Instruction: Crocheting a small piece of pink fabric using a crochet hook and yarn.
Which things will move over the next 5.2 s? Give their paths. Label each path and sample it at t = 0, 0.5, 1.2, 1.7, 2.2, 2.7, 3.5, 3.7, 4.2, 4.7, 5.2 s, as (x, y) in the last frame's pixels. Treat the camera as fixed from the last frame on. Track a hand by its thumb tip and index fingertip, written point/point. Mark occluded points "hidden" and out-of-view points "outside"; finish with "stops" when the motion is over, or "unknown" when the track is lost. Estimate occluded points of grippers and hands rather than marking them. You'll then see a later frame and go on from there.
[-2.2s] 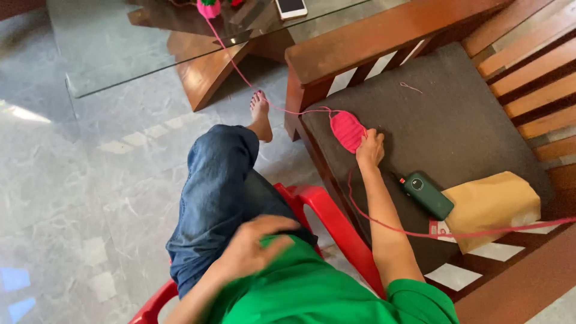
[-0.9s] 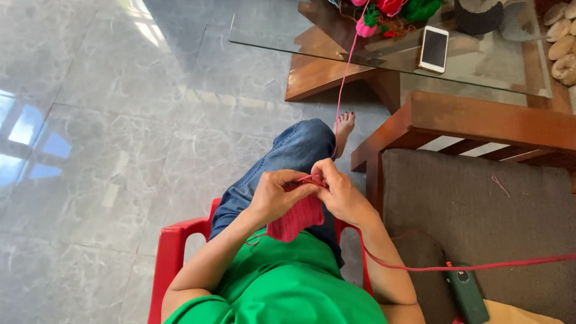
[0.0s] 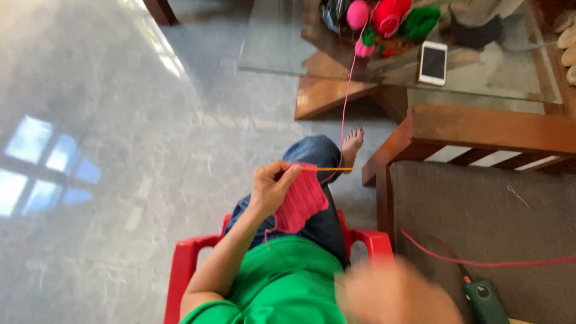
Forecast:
pink crochet piece with working yarn: (301, 198) (328, 200) (335, 206) (329, 217) (330, 194) (314, 210) (315, 196) (322, 183) (315, 209) (311, 203) (309, 205)
orange crochet hook: (327, 169) (366, 163) (383, 170) (378, 173) (363, 176) (356, 170) (352, 164) (354, 166) (354, 170) (352, 178) (348, 180)
left hand: (297, 166)/(297, 172) (329, 165)/(329, 168) (319, 161)/(302, 151) (316, 176)/(298, 186) (336, 186)/(313, 132) (331, 189)/(315, 141) (317, 191)/(312, 142) (315, 173)/(305, 143) (311, 185)/(306, 140) (320, 180)/(296, 137) (319, 184)/(301, 140)
right hand: (359, 228)/(374, 234) (343, 164)/(336, 161) (379, 167)/(364, 172) (369, 172)/(354, 179) (349, 169)/(342, 165) (347, 167)/(337, 160) (347, 162)/(339, 159) (347, 163)/(339, 159) (341, 168)/(335, 162) (338, 171)/(331, 165) (336, 173)/(330, 166)

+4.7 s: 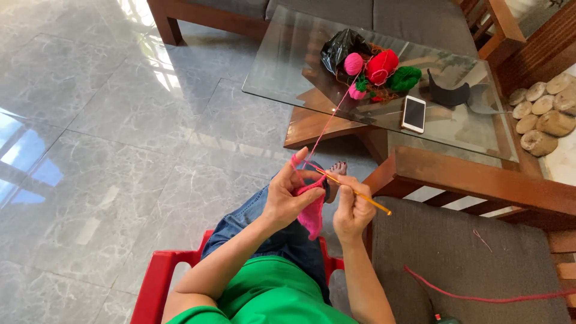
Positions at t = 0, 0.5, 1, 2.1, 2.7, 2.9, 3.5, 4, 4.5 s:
pink crochet piece with working yarn: (311, 212) (309, 214) (303, 207) (306, 217) (284, 227) (281, 229) (281, 227) (306, 217) (289, 223)
orange crochet hook: (354, 191) (349, 194) (338, 192) (335, 201) (348, 188) (349, 190) (351, 200) (327, 213) (356, 227)
left hand: (322, 191)/(304, 148) (320, 195)/(307, 152) (316, 190)/(286, 143) (319, 199)/(303, 153) (310, 220)/(315, 165) (308, 222)/(316, 167) (307, 215)/(317, 167) (320, 194)/(306, 155) (315, 213)/(312, 161)
right hand: (342, 183)/(335, 177) (338, 186)/(333, 179) (330, 191)/(322, 187) (327, 200)/(321, 196) (350, 186)/(340, 188) (351, 189)/(340, 191) (338, 199)/(331, 198) (316, 209)/(315, 202) (346, 221)/(339, 213)

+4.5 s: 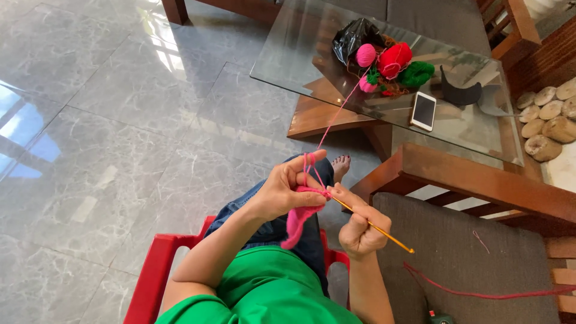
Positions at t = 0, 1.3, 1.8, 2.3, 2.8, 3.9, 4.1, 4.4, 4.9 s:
pink crochet piece with working yarn: (300, 214) (352, 229) (338, 220) (332, 226) (334, 202) (308, 201) (304, 205) (303, 212) (326, 203)
orange crochet hook: (368, 222) (381, 198) (372, 200) (373, 204) (371, 181) (371, 192) (375, 195) (380, 190) (362, 193)
left hand: (326, 206)/(325, 152) (294, 173)/(297, 197) (322, 165)/(326, 167) (316, 160)/(315, 168) (346, 202)/(333, 129) (332, 183)/(323, 131) (331, 184)/(334, 140) (331, 193)/(345, 155) (339, 187)/(330, 143)
right hand: (359, 216)/(352, 207) (389, 196)/(374, 199) (375, 197)/(361, 198) (376, 205)/(363, 204) (370, 176)/(361, 174) (369, 187)/(359, 185) (368, 188)/(362, 186) (382, 187)/(370, 190) (348, 180)/(346, 177)

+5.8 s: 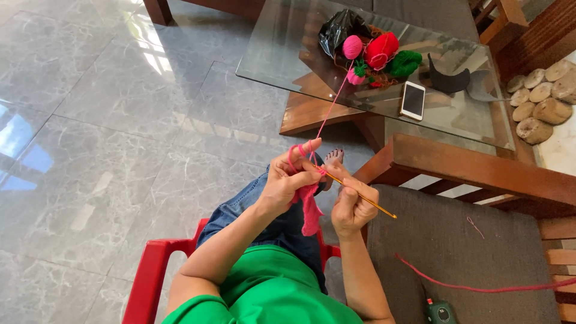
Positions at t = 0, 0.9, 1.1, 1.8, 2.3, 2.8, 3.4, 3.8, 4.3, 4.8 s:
pink crochet piece with working yarn: (309, 203) (306, 208) (296, 220) (283, 228) (300, 214) (321, 198) (332, 195) (328, 196) (311, 206) (303, 205)
orange crochet hook: (356, 193) (368, 199) (368, 199) (366, 197) (369, 179) (360, 168) (363, 173) (361, 174) (349, 203) (365, 174)
left hand: (319, 177)/(315, 140) (328, 178)/(327, 149) (319, 184)/(328, 156) (314, 202)/(334, 179) (326, 197)/(330, 172) (325, 175)/(324, 162) (313, 175)/(307, 127) (318, 215)/(327, 142) (338, 189)/(329, 144) (329, 194)/(330, 161)
right hand: (350, 186)/(342, 182) (362, 193)/(356, 186) (362, 196)/(354, 190) (359, 196)/(351, 194) (366, 175)/(358, 179) (368, 165)/(360, 168) (370, 170)/(361, 171) (368, 171)/(360, 171) (336, 195)/(341, 189) (373, 173)/(363, 173)

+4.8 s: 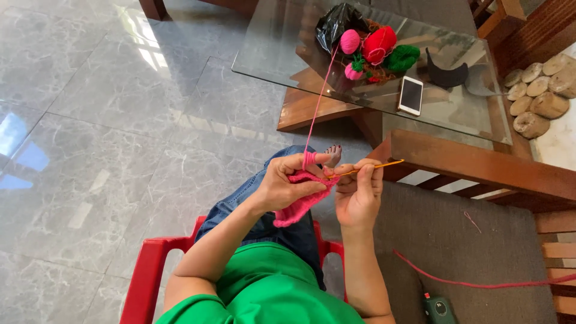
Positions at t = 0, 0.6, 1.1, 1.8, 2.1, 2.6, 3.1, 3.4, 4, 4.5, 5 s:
pink crochet piece with working yarn: (301, 202) (292, 201) (304, 203) (289, 192) (288, 197) (299, 196) (306, 205) (299, 198) (295, 201) (299, 199) (301, 200)
orange crochet hook: (364, 169) (367, 178) (339, 194) (350, 197) (360, 178) (351, 181) (334, 186) (352, 184) (371, 190) (354, 178) (331, 186)
left hand: (327, 190)/(329, 157) (317, 190)/(323, 165) (322, 176)/(317, 152) (309, 172)/(308, 151) (309, 180)/(309, 164) (320, 179)/(312, 131) (326, 174)/(308, 125) (321, 181)/(304, 125) (319, 188)/(317, 138) (320, 184)/(315, 140) (321, 177)/(309, 134)
right hand: (371, 168)/(362, 168) (368, 174)/(358, 176) (332, 188)/(328, 174) (337, 186)/(333, 182) (358, 170)/(354, 179) (341, 176)/(338, 174) (324, 180)/(325, 179) (347, 179)/(342, 177) (361, 180)/(356, 184) (349, 171)/(347, 175) (320, 182)/(320, 180)

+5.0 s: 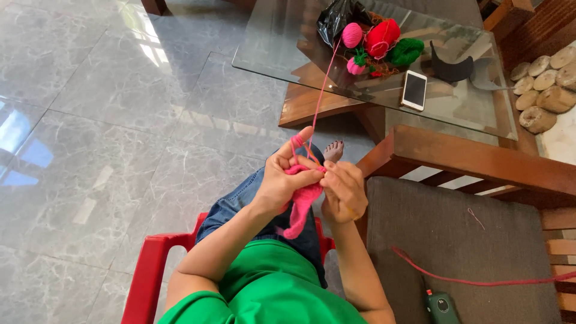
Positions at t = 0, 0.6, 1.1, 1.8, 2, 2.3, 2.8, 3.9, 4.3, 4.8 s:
pink crochet piece with working yarn: (302, 198) (298, 188) (282, 201) (281, 204) (281, 203) (285, 205) (278, 206) (309, 198) (308, 197) (312, 200)
orange crochet hook: (332, 184) (354, 190) (368, 185) (365, 188) (361, 181) (367, 184) (362, 187) (358, 172) (361, 165) (360, 172)
left hand: (322, 175)/(310, 131) (315, 169)/(309, 132) (311, 193)/(325, 160) (306, 205)/(326, 184) (308, 203)/(327, 180) (318, 200)/(331, 164) (309, 206)/(333, 179) (327, 179)/(300, 123) (323, 177)/(298, 120) (332, 188)/(301, 122)
right hand: (322, 179)/(321, 178) (349, 184)/(347, 182) (366, 180)/(360, 183) (360, 190)/(356, 187) (358, 182)/(353, 182) (360, 184)/(358, 182) (354, 189)/(351, 188) (355, 166)/(355, 171) (363, 163)/(363, 164) (357, 169)/(357, 174)

